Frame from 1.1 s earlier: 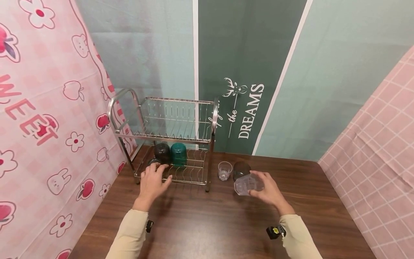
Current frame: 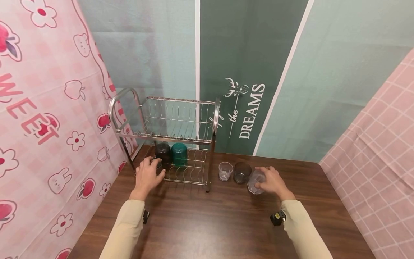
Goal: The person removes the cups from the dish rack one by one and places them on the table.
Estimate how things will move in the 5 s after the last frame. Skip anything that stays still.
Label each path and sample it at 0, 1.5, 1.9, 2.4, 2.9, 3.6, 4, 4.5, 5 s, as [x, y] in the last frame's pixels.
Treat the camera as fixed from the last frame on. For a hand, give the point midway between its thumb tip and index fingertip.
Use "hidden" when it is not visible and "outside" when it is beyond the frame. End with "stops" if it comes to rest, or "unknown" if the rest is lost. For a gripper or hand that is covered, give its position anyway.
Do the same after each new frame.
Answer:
smoky gray translucent cup: [156, 167] [156, 166] [157, 163] [160, 163] [164, 163] [170, 167] [175, 170] [182, 177] [188, 179]
left hand: [164, 166] [163, 164] [163, 161] [167, 162] [170, 162] [177, 166] [181, 169] [186, 173] [193, 176]
right hand: [261, 178] [261, 170] [261, 168] [260, 174] [257, 178] [250, 182] [245, 185] [238, 189] [233, 191]

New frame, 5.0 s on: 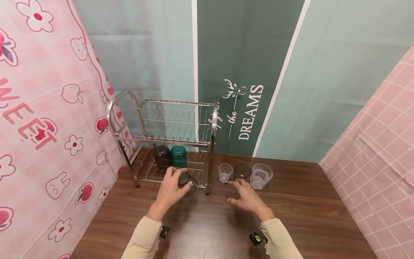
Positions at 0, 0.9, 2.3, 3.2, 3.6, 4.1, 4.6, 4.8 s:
smoky gray translucent cup: [188, 181] [201, 188] [216, 193] [224, 190] stops
left hand: [192, 178] [200, 183] [201, 185] [188, 174] [188, 170] [187, 165] [186, 160] [187, 159]
right hand: [233, 193] [224, 195] [227, 194] [230, 188] [229, 188] stops

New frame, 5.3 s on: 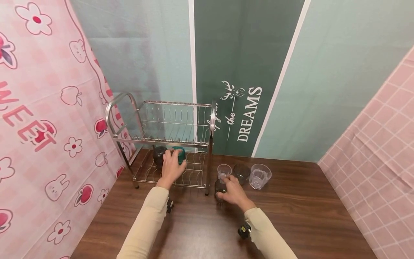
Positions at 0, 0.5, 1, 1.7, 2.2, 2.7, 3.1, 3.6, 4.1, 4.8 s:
teal tumbler: [179, 158] [179, 156] [179, 157] [180, 156] [181, 158] [182, 161] [183, 166] [183, 172] [185, 176] [192, 185]
left hand: [186, 156] [186, 156] [187, 155] [186, 153] [185, 152] [186, 154] [185, 160] [182, 165] [181, 170] [187, 180]

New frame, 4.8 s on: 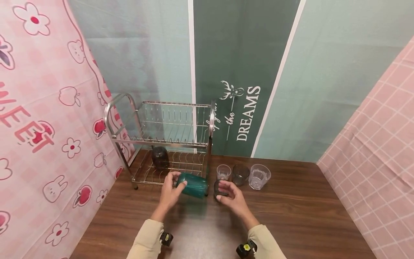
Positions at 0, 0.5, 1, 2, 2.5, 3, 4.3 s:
teal tumbler: [192, 185] [202, 191] [205, 191] [216, 191] [226, 187] [234, 184] [242, 184]
left hand: [186, 180] [194, 185] [198, 187] [192, 179] [185, 174] [178, 171] [169, 158]
right hand: [224, 192] [223, 192] [222, 192] [233, 188] [240, 183] [245, 181] [248, 180]

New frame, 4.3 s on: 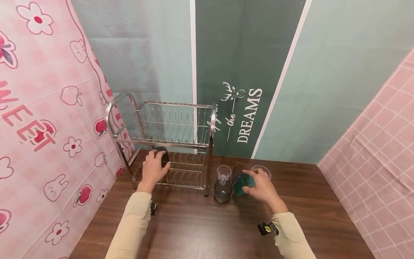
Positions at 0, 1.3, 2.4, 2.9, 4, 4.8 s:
dark brown tumbler: [161, 156] [161, 155] [163, 155] [166, 156] [173, 168] [178, 177]
left hand: [170, 158] [167, 153] [166, 152] [169, 153] [176, 162] [179, 171]
right hand: [249, 181] [242, 185] [241, 181] [243, 180] [243, 191] [236, 196]

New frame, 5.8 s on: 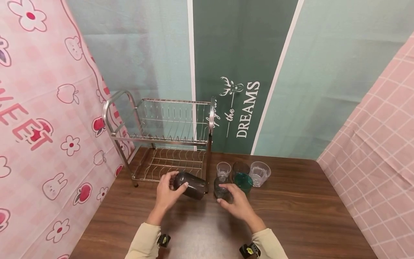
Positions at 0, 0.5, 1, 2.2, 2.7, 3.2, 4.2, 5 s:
dark brown tumbler: [190, 185] [196, 189] [200, 190] [208, 189] [219, 188] [229, 188] [243, 196] [256, 198]
left hand: [185, 180] [189, 185] [193, 188] [197, 190] [204, 192] [211, 194] [224, 197] [231, 197]
right hand: [223, 196] [218, 196] [221, 191] [226, 189] [236, 186] [241, 185] [251, 191] [262, 193]

